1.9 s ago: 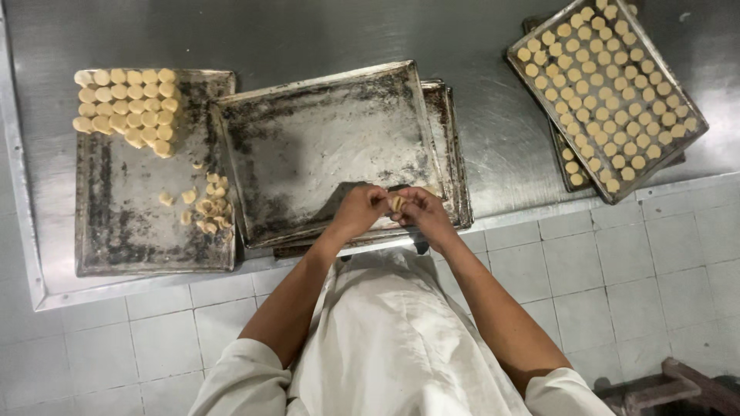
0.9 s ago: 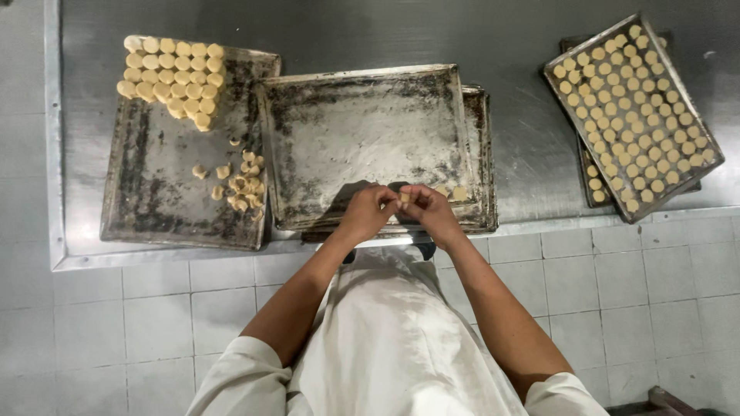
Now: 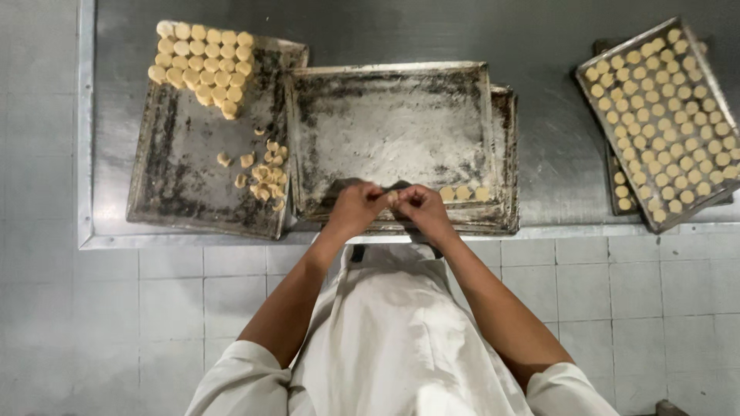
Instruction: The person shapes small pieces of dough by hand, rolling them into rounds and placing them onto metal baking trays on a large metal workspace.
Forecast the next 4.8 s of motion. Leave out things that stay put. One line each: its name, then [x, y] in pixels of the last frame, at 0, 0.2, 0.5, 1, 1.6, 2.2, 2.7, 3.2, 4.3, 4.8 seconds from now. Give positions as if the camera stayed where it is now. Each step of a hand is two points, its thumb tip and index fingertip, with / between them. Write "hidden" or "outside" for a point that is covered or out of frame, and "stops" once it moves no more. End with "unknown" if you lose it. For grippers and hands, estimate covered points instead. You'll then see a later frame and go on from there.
stack of dough rounds: [393, 199] [390, 199] [392, 200] [376, 196] [362, 198] hidden hidden hidden hidden hidden
stack of dough rounds: [245, 44] [245, 44] [245, 44] [245, 44] [245, 44] [245, 44] [245, 44] [245, 44] [269, 67] [284, 66]
left hand: [385, 200]/[379, 200] [382, 200]/[380, 198] [370, 198]/[371, 195] [367, 201]/[361, 200] [337, 197]/[335, 197] [309, 195]/[297, 197] [323, 225]/[318, 223] [297, 242]/[294, 239] [246, 219]/[243, 209] [247, 224]/[246, 211]
right hand: [399, 203]/[402, 202] [396, 204]/[398, 202] [397, 202]/[399, 202] [380, 200]/[380, 201] [367, 198]/[365, 201] [328, 101]/[328, 99] outside [276, 86]/[268, 68] [282, 67]/[260, 46] [283, 72]/[275, 55]

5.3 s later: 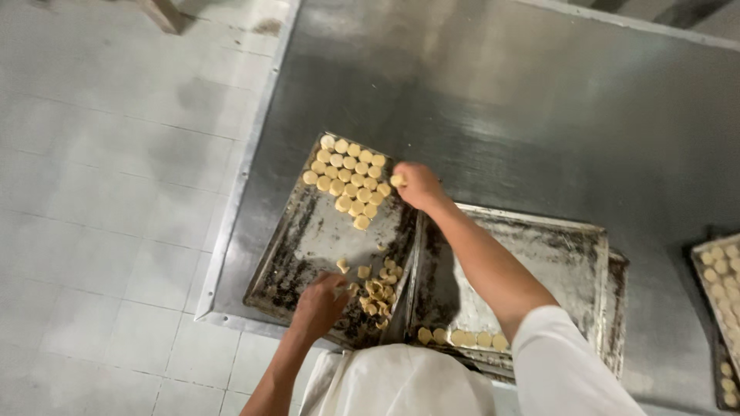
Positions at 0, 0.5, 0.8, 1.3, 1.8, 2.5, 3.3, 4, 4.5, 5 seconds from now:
stack of dough rounds: [398, 180] [443, 242] [462, 258] [472, 274] [478, 284] [497, 289] [539, 290] [566, 294] [578, 296] [589, 296]
left hand: [350, 288]/[349, 281] [427, 245]/[423, 243] [440, 257]/[439, 256] [434, 267]/[424, 270] [444, 275]/[438, 273] [480, 281]/[476, 280] [518, 284]/[513, 282] [544, 290]/[537, 286] [555, 289]/[545, 286] [555, 277]/[544, 273]
right hand: [397, 185]/[393, 172] [431, 245]/[428, 230] [452, 257]/[446, 246] [460, 272]/[459, 259] [467, 284]/[466, 274] [488, 289]/[487, 280] [524, 290]/[522, 281] [549, 293]/[547, 283] [565, 295]/[569, 287] [573, 294]/[574, 295]

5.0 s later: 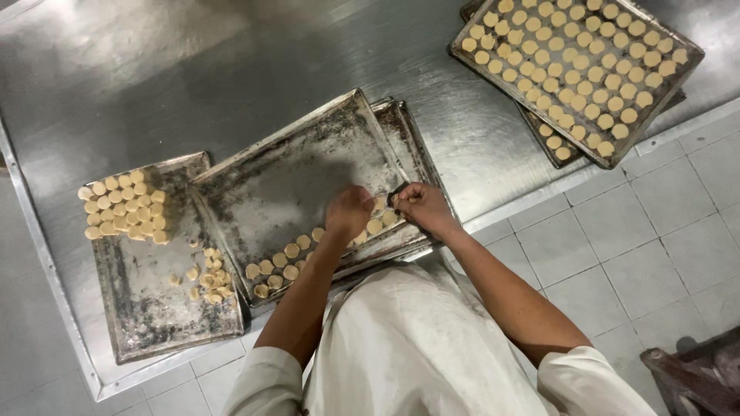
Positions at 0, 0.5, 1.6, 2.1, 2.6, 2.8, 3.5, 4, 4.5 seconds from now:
stack of dough rounds: [399, 201] [385, 201] [377, 192] [383, 194] [395, 192] [374, 198] [356, 208] [339, 218] [328, 232]
left hand: [375, 198]/[368, 199] [374, 197]/[367, 196] [369, 190]/[369, 193] [374, 193]/[373, 193] [355, 199]/[357, 200] [367, 202]/[367, 200] [340, 213]/[336, 216] [329, 221]/[330, 219] [309, 233]/[309, 234]
right hand: [395, 204]/[399, 204] [394, 200]/[394, 194] [376, 188]/[373, 185] [385, 188]/[381, 184] [392, 198]/[384, 185] [382, 201]/[375, 189] [360, 210]/[354, 203] [345, 220]/[349, 216] [329, 226]/[331, 229]

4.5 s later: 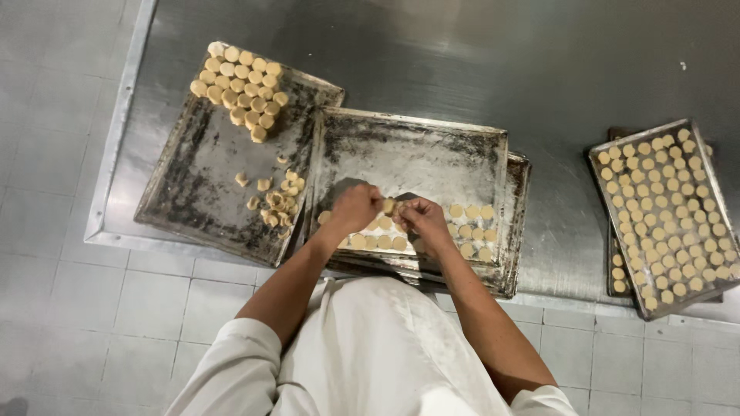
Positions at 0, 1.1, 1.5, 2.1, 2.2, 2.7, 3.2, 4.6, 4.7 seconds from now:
stack of dough rounds: [398, 213] [349, 217] hidden hidden hidden hidden hidden hidden hidden
stack of dough rounds: [280, 99] [280, 99] [280, 99] [299, 124] [285, 128] [288, 137] [303, 136] [338, 193] [342, 189]
left hand: [385, 204]/[381, 205] [320, 203]/[314, 206] [282, 223]/[277, 225] [252, 275]/[252, 273] [258, 272]/[257, 272] [269, 276]/[267, 276] [271, 261]/[270, 260] [299, 187]/[300, 185] [303, 190]/[303, 188]
right hand: [402, 208]/[403, 212] [353, 219]/[348, 216] [319, 171]/[320, 161] [303, 133]/[303, 121] [297, 137]/[292, 124] [298, 147]/[293, 128] [310, 145]/[313, 135] [341, 192]/[340, 183] [347, 191]/[345, 182]

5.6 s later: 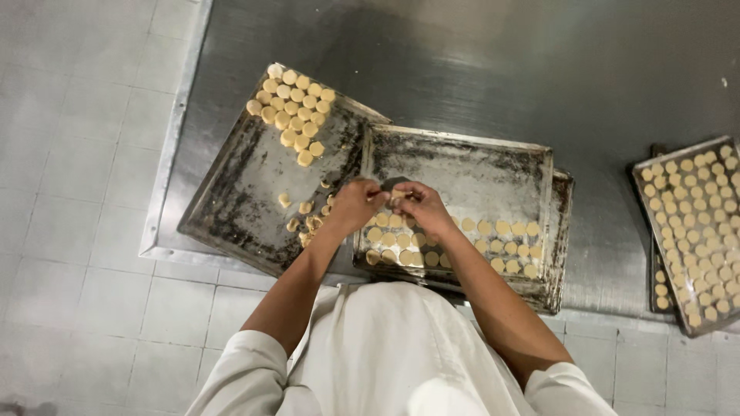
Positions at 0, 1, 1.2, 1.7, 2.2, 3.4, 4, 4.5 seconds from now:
stack of dough rounds: [400, 199] [400, 193] [397, 196] [420, 188] [413, 194] [441, 194] [453, 196] [460, 196]
left hand: [383, 198]/[376, 196] [390, 194]/[391, 195] [390, 194]/[392, 194] [381, 192]/[379, 192] [398, 191]/[397, 189] [429, 191]/[427, 193] [438, 194]/[429, 194] [438, 193]/[431, 195]
right hand: [397, 203]/[395, 191] [399, 192]/[397, 197] [399, 193]/[397, 199] [412, 195]/[411, 183] [414, 196]/[410, 186] [441, 199]/[440, 188] [452, 198]/[456, 196] [459, 199]/[461, 199]

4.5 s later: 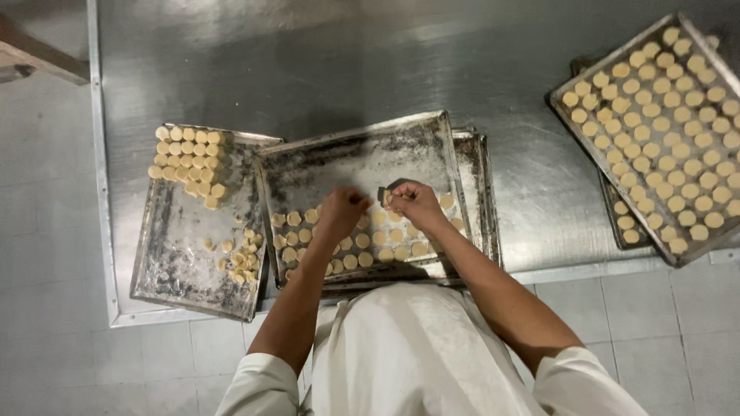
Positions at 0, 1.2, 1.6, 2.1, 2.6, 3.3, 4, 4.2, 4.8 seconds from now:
stack of dough rounds: [390, 198] [398, 196] [415, 194] [432, 193] [441, 191] [434, 181] [413, 183] [409, 185] [390, 190]
left hand: [369, 200]/[365, 203] [395, 199]/[391, 201] [405, 196]/[401, 197] [408, 189]/[402, 192] [422, 185]/[420, 191] [422, 180]/[421, 183] [402, 184]/[402, 187] [389, 184]/[389, 186] [377, 191]/[375, 193]
right hand: [389, 200]/[391, 199] [402, 196]/[400, 197] [414, 195]/[410, 185] [431, 196]/[428, 183] [445, 190]/[440, 182] [440, 180]/[436, 172] [416, 187]/[412, 174] [412, 184]/[413, 177] [397, 185]/[398, 189]

